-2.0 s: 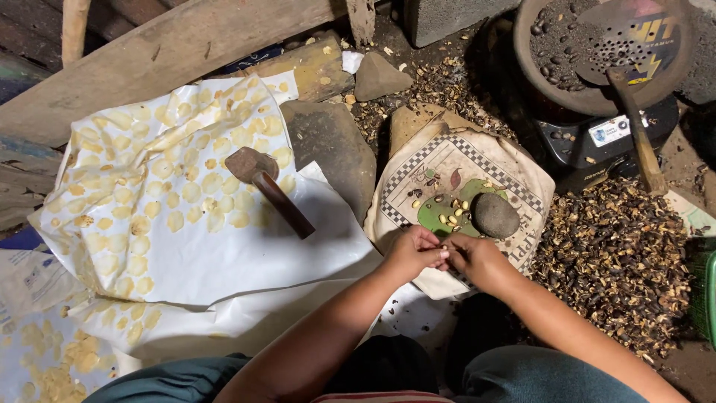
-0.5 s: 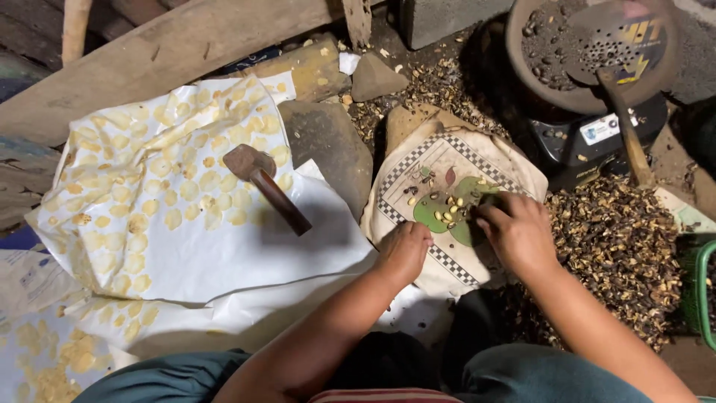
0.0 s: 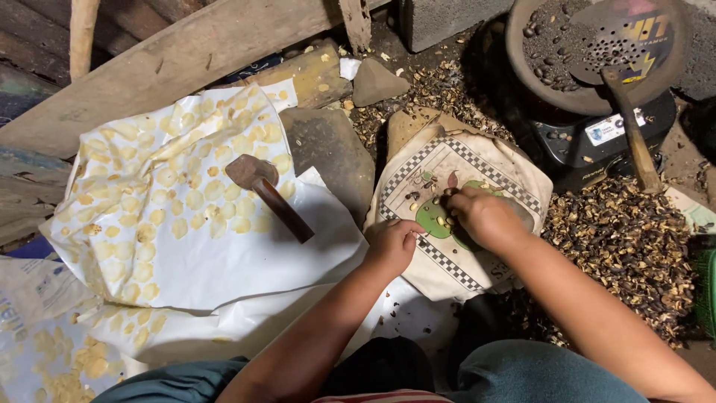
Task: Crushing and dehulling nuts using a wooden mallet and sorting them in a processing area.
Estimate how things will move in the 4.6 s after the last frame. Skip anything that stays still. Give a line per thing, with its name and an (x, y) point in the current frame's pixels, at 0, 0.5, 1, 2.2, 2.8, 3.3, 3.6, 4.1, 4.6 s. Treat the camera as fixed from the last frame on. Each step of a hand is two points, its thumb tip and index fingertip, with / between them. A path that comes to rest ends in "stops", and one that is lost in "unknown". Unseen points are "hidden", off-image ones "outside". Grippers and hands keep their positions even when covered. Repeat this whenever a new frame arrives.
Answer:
mallet with dark brown handle: (265, 190) (265, 190) (265, 190) (265, 190) (265, 190) (292, 187) (334, 221) (348, 214) (291, 202)
handful of peeled yellow kernels: (442, 219) (416, 207) (415, 224) (435, 264) (106, 231) hidden hidden hidden hidden
left hand: (413, 232)/(420, 230) (417, 212)/(420, 204) (406, 206)/(420, 206) (446, 210)/(493, 208) (147, 204)/(162, 200) (217, 213)/(213, 206) (216, 194)/(211, 188) (252, 195)/(255, 191) (263, 189)/(259, 170)
right hand: (461, 216)/(455, 208) (451, 223)/(452, 210) (442, 225)/(441, 209) (499, 210)/(502, 201) (306, 189)/(312, 173) (276, 200)/(293, 188) (322, 231)/(334, 212) (335, 223)/(351, 210) (295, 204)/(310, 189)

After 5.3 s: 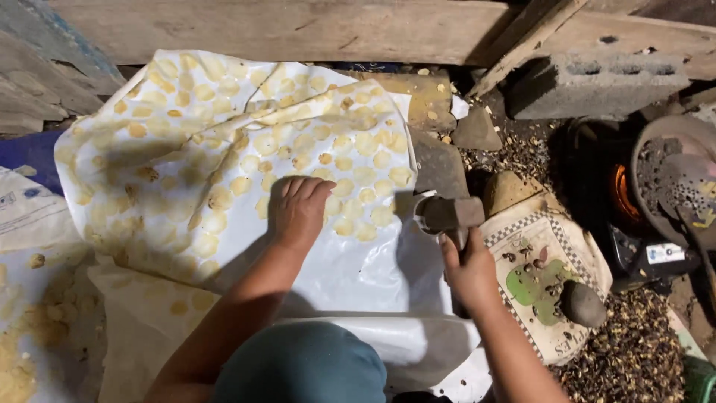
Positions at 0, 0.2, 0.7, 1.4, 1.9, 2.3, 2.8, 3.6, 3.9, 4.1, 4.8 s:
mallet with dark brown handle: (460, 232) (446, 243) (418, 258) (427, 236) (484, 260) (407, 265) (415, 260) (397, 274) (427, 255) (394, 266) (447, 252)
left hand: (331, 194)/(336, 187) (370, 230)/(384, 223) (371, 226)/(378, 209) (321, 211)/(322, 204) (380, 256)/(377, 250) (318, 215)/(321, 200) (350, 258)/(357, 245) (314, 207)/(303, 180) (318, 198)/(313, 172) (315, 187)/(315, 179) (349, 252)/(347, 244)
right hand: (438, 241)/(450, 242) (433, 246)/(452, 241) (414, 266)/(425, 262) (415, 244)/(432, 247) (457, 268)/(458, 272) (398, 281)/(415, 276) (406, 274)/(420, 275) (390, 283)/(409, 268) (403, 273)/(421, 275) (388, 278)/(408, 277) (419, 275)/(422, 261)

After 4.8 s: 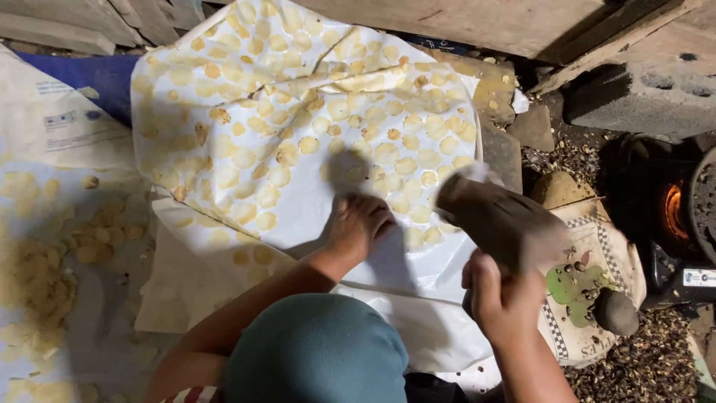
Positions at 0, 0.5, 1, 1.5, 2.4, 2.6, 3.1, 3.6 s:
mallet with dark brown handle: (503, 237) (414, 243) (420, 242) (441, 248) (404, 212) (422, 234) (405, 247) (405, 247)
white plastic sheet with flattened yellow chips: (313, 140) (313, 140) (313, 140) (313, 140) (313, 140) (313, 140) (313, 140) (319, 122)
left hand: (389, 226)/(389, 218) (365, 182)/(369, 168) (353, 179)/(357, 169) (364, 219)/(369, 192) (337, 200)/(339, 177) (337, 202)/(341, 176) (161, 129)/(134, 116) (127, 119)/(137, 127)
right hand: (470, 254)/(472, 243) (410, 250)/(427, 242) (410, 254)/(426, 252) (426, 263)/(427, 244) (398, 226)/(417, 225) (405, 243)/(424, 236) (492, 173)/(495, 175) (487, 107)/(481, 113)

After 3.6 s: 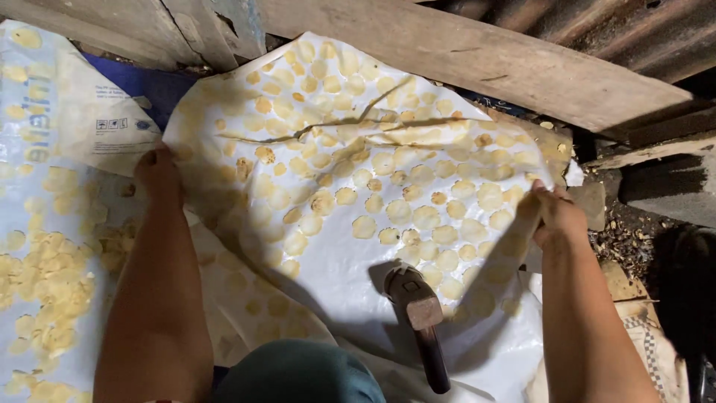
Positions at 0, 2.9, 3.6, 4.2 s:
white plastic sheet with flattened yellow chips: (358, 190) (389, 179) stops
right hand: (539, 186)/(531, 189) outside outside outside

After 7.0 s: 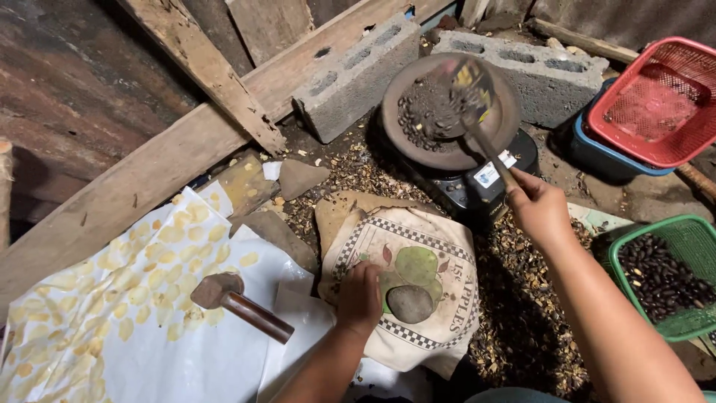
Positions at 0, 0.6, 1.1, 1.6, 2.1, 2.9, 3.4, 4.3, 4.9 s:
perforated ladle with wooden handle: (471, 124) (480, 139) (451, 136) (452, 136) (456, 140) (476, 144) (454, 140) (449, 139) (480, 131)
batch of dark roasted nuts: (425, 114) (427, 111) (422, 105) (431, 108) (439, 107) (445, 120) (432, 109) (429, 110) (460, 105)
right hand: (506, 189)/(503, 178) (527, 187)/(524, 171) (502, 183)/(492, 175) (497, 177)/(489, 171) (498, 180)/(491, 173) (538, 189)/(532, 177) (498, 184)/(489, 177) (494, 183)/(488, 177) (520, 176)/(518, 165)

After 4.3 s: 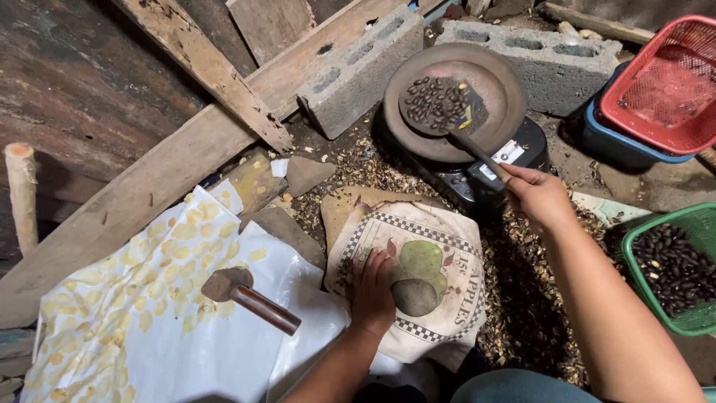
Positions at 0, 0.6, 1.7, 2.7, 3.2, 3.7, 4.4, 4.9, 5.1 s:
round grey stone: (414, 297) (414, 297) (414, 297) (414, 297) (414, 297) (414, 297) (414, 297) (449, 293) (464, 274)
apple-print cloth with checkered border: (409, 280) (409, 280) (409, 280) (409, 280) (409, 280) (409, 280) (414, 280) (393, 281) (393, 281)
perforated ladle with wooden handle: (455, 133) (488, 125) (455, 137) (454, 137) (464, 138) stops
batch of dark roasted nuts: (435, 103) (468, 97) (433, 117) (432, 117) (446, 121) (436, 123) stops
small handful of dark roasted nuts: hidden hidden hidden hidden hidden hidden (399, 215) (393, 266) (391, 286)
left hand: (387, 280)/(390, 260) (387, 281)/(390, 260) (386, 283)/(389, 261) (386, 284)/(391, 261) (386, 279)/(390, 257) (346, 253)/(339, 238) (378, 213)/(398, 209) (395, 280)/(393, 268) (399, 295)/(396, 272)
right hand: (503, 178)/(497, 171) (530, 169)/(528, 158) (517, 183)/(508, 172) (520, 182)/(509, 172) (545, 175)/(535, 163) (429, 119)/(459, 105) (405, 208)/(399, 194) (444, 301)/(444, 275) (458, 277)/(459, 265)

